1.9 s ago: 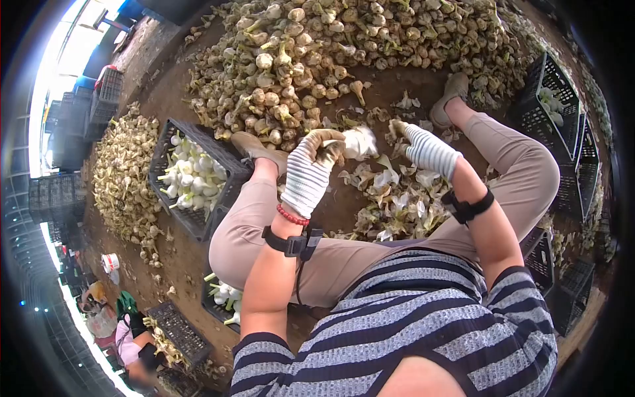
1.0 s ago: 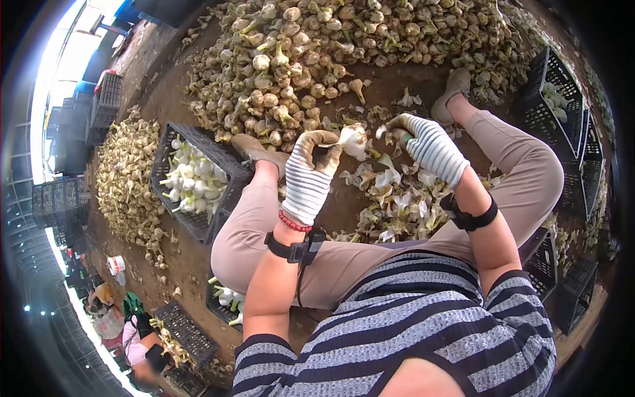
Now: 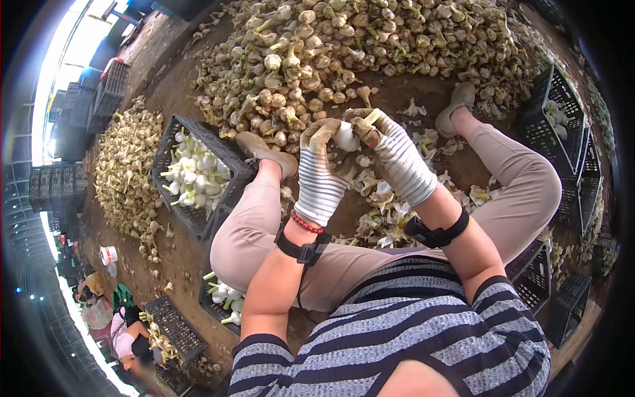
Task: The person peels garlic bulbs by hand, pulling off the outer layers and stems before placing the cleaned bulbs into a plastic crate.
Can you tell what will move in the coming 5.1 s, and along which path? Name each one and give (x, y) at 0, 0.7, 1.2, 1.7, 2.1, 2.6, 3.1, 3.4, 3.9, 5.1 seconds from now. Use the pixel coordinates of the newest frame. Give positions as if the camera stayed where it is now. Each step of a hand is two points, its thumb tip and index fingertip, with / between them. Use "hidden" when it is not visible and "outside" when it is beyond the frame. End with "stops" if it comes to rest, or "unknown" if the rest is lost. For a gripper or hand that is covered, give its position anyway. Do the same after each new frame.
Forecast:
white garlic bulb with stem: (346, 136) (344, 134) (346, 143) (346, 141) (353, 136) (358, 138) (353, 136) (353, 134) (360, 136) (354, 138)
left hand: (348, 155)/(334, 123) (347, 155)/(332, 122) (331, 135)/(350, 132) (332, 144)/(332, 137) (346, 154)/(350, 139) (339, 150)/(343, 144) (350, 153)/(345, 145) (341, 158)/(343, 150) (348, 157)/(348, 148) (342, 152)/(341, 145)
right hand: (366, 122)/(352, 121) (362, 132)/(355, 128) (374, 143)/(367, 139) (402, 141)/(397, 136) (371, 146)/(374, 134) (393, 127)/(393, 119) (371, 152)/(374, 139) (382, 128)/(384, 119) (381, 147)/(380, 136) (367, 133)/(359, 128)

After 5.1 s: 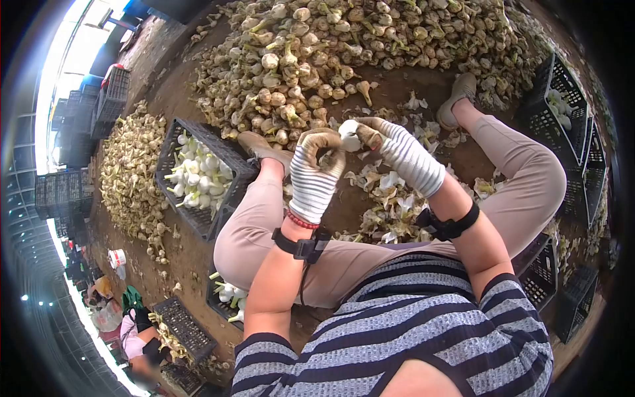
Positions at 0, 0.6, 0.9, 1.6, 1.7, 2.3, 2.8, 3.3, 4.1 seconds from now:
garlic bulb with thick stem: (363, 87) (363, 87) (363, 87) (363, 87) (363, 87) (360, 86) (306, 116) (313, 124) (333, 140)
left hand: (338, 149)/(336, 142) (338, 154)/(335, 148) (340, 158)/(338, 150) (222, 139)/(206, 140) (256, 126)/(245, 121) (294, 122)/(294, 119) (320, 131)/(300, 105) (327, 140)/(308, 110) (318, 130)/(319, 127)
right hand: (363, 129)/(356, 124) (363, 130)/(359, 129) (361, 137)/(364, 133) (384, 120)/(384, 113) (390, 125)/(393, 119) (362, 97)/(359, 85) (332, 102)/(321, 98) (330, 115)/(321, 106) (377, 127)/(367, 122)

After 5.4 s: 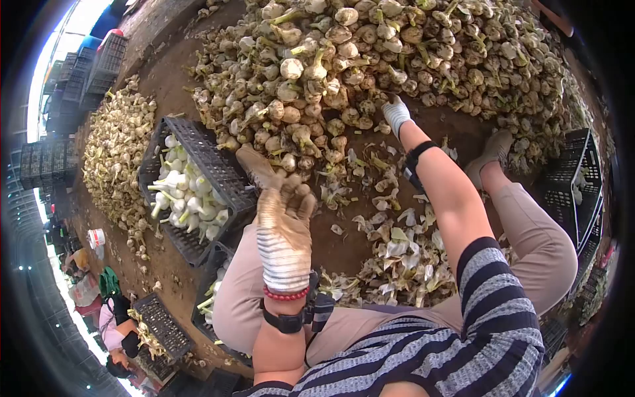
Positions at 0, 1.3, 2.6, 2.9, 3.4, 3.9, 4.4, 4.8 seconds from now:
garlic bulb with green stem: (387, 100) (369, 250) (368, 242) (375, 230) (364, 242) (367, 243) (366, 247) (166, 235)
left hand: (270, 189)/(281, 180) (367, 262)/(361, 218) (341, 225)/(385, 239) (356, 222)/(372, 219) (343, 229)/(344, 229) (359, 242)/(351, 240) (350, 245)/(341, 244) (168, 257)/(181, 238)
right hand: (377, 103)/(384, 95) (398, 264)/(381, 238) (390, 238)/(382, 220) (396, 227)/(390, 213) (422, 211)/(422, 197) (385, 243)/(388, 235) (403, 238)/(403, 224) (392, 207)/(379, 195)

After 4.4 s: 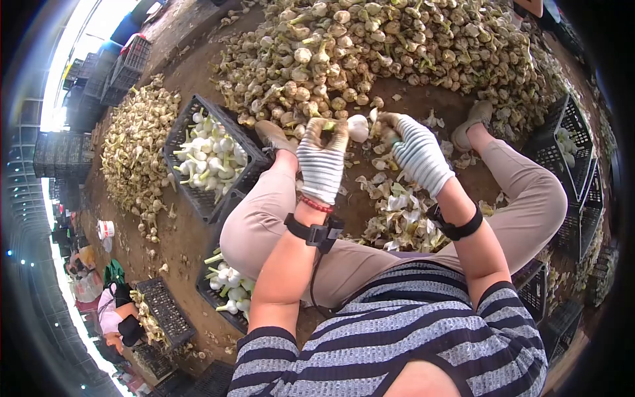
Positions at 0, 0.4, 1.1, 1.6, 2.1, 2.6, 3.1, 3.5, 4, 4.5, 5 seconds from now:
garlic bulb with green stem: (357, 128) (209, 120) hidden hidden hidden hidden hidden hidden hidden hidden hidden
small garlic bulb with short stem: (377, 102) (377, 102) (372, 98) (346, 105) (355, 123) (361, 124) (359, 130) (372, 131) (372, 130) (375, 140) (405, 151)
left hand: (345, 126)/(339, 127) (206, 135)/(218, 129) (317, 116)/(318, 111) (358, 121)/(340, 98) (365, 138)/(348, 109) (366, 136)/(356, 111) (365, 136)/(365, 116) (367, 140)/(364, 115) (367, 143)/(362, 117) (363, 143)/(369, 123) (392, 166)/(399, 148)
right hand: (387, 131)/(386, 123) (385, 145)/(373, 137) (372, 105)/(372, 94) (369, 108)/(354, 96) (373, 111)/(359, 108) (378, 119)/(371, 111) (385, 131)/(379, 121) (409, 137)/(393, 100) (387, 133)/(388, 126) (394, 131)/(396, 124) (410, 158)/(414, 151)

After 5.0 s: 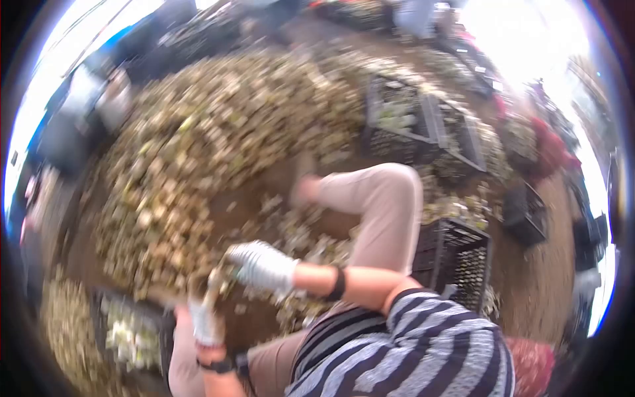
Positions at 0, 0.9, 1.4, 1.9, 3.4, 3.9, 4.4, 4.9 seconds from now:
small garlic bulb with short stem: (217, 278) (233, 274) (234, 280) (223, 276) (232, 284) (232, 279) (240, 285) (221, 282)
left hand: (228, 287)/(220, 274) (226, 276)/(218, 266) (233, 277)/(223, 269) (225, 281)/(208, 269) (238, 291)/(215, 269) (236, 291)/(216, 270) (246, 296)/(223, 271) (228, 290)/(202, 276)
right hand: (231, 275)/(233, 266) (248, 274)/(246, 269) (247, 279)/(250, 273) (262, 250)/(248, 241) (244, 275)/(242, 268) (254, 254)/(242, 249) (240, 269)/(243, 260) (256, 258)/(235, 249)

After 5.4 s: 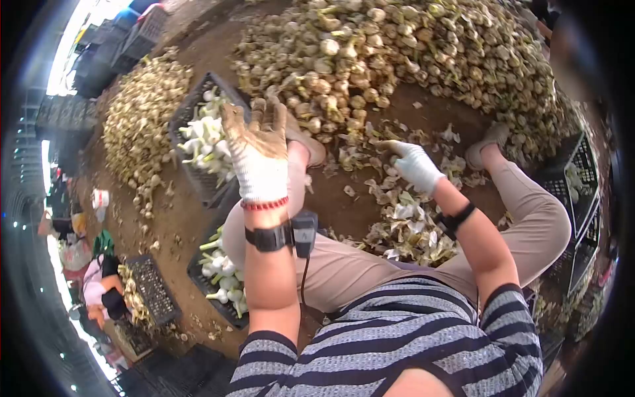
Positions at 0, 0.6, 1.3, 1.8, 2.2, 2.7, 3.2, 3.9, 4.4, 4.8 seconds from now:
white garlic bulb with long stem: hidden hidden (207, 121) (299, 120) (405, 164) (395, 186) hidden hidden hidden hidden
brown garlic bulb with green stem: (383, 102) (383, 102) (383, 102) (383, 102) (383, 102) (383, 102) (383, 102) (370, 107) (383, 116) (382, 121)
left hand: (224, 107)/(247, 100) (309, 118)/(308, 109) (211, 122)/(207, 123) (275, 129)/(276, 128) (397, 186)/(386, 181) (378, 211)/(372, 201) (263, 93)/(288, 89) (342, 113)/(342, 109) (384, 132)/(379, 101) (388, 142)/(379, 108)
right hand: (397, 161)/(381, 146) (349, 137)/(345, 120) (403, 164)/(394, 156) (374, 139)/(367, 117) (424, 172)/(423, 162) (439, 177)/(436, 165) (388, 171)/(388, 163) (373, 111)/(375, 99) (403, 106)/(389, 100) (403, 115)/(390, 103)

